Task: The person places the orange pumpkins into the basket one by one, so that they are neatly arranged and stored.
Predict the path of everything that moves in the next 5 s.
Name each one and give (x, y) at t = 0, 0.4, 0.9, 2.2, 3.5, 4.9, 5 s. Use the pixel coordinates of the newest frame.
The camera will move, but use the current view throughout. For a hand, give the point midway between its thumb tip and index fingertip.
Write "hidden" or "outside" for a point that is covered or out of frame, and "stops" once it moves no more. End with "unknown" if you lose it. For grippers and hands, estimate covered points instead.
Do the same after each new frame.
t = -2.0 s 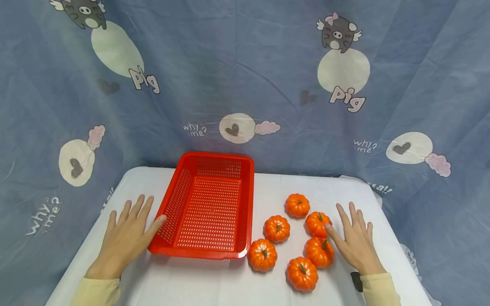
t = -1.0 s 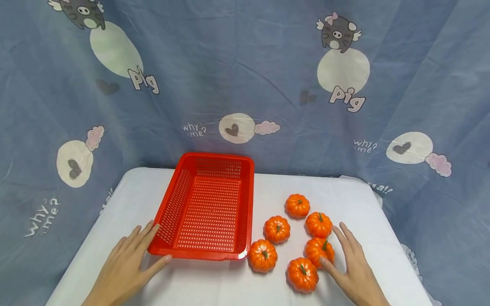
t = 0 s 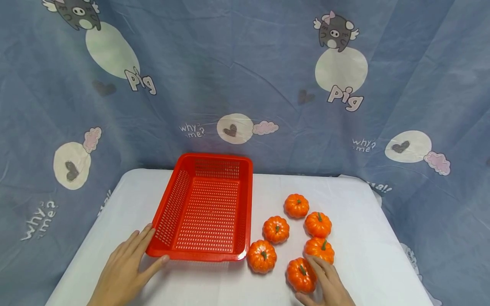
small orange pumpkin: (301, 275) (301, 275) (298, 277) (297, 251) (228, 222) (183, 211) (180, 209)
right hand: (289, 274) (289, 275) (289, 277) (289, 252) (223, 222) (175, 209) (174, 208)

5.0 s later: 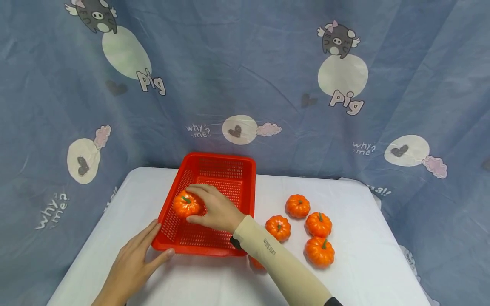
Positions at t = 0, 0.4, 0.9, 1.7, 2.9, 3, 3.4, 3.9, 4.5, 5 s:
small orange pumpkin: (187, 205) (183, 217) (182, 220) (186, 230) stops
right hand: (180, 204) (176, 216) (175, 219) (181, 229) (189, 215) (193, 213) (210, 211) (238, 215) (270, 224) (295, 229)

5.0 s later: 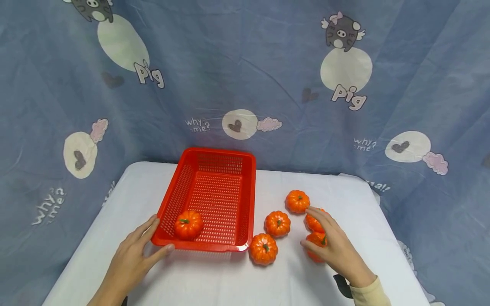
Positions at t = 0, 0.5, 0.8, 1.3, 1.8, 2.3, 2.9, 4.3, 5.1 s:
small orange pumpkin: (317, 247) (317, 247) (317, 247) (317, 247) (318, 246) (319, 247) (318, 247) (312, 233) (289, 227)
right hand: (296, 225) (313, 232) (315, 239) (313, 244) (310, 245) (308, 245) (311, 244) (304, 232) (282, 224)

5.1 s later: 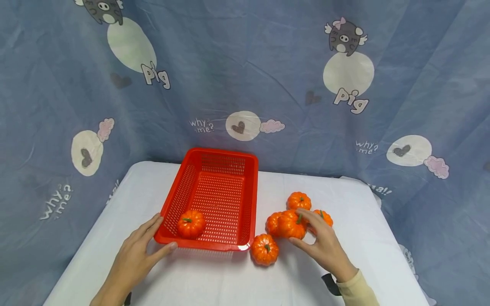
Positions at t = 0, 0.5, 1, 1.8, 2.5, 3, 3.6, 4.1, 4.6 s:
small orange pumpkin: (292, 225) (275, 220) (263, 211) (240, 214) (232, 225) (228, 230) stops
right hand: (284, 224) (268, 220) (255, 208) (230, 212) (222, 224) (219, 228) (219, 227) (221, 224) (239, 216)

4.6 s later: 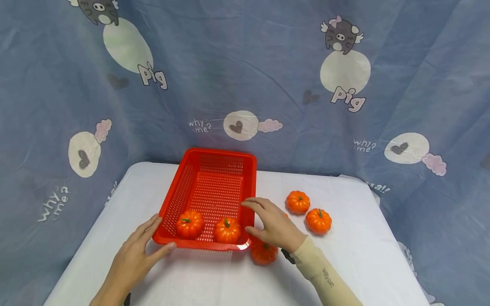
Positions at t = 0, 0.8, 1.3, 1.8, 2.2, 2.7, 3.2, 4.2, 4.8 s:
small orange pumpkin: (318, 221) (318, 221) (318, 221) (318, 221) (317, 221) (317, 221) (319, 221) (318, 214) (311, 208)
right hand: (237, 216) (287, 206) (310, 210) (314, 216) (310, 218) (311, 220) (312, 219) (311, 214) (304, 208)

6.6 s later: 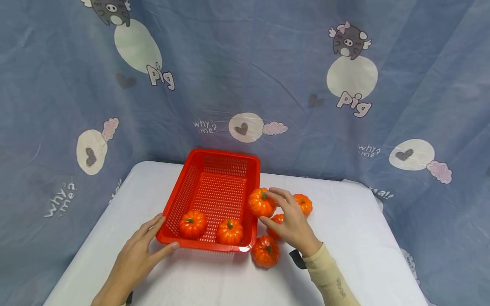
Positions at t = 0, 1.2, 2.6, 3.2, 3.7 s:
small orange pumpkin: (262, 202) (215, 200) (196, 191) stops
right hand: (255, 205) (208, 202) (189, 191) (186, 189) (185, 190)

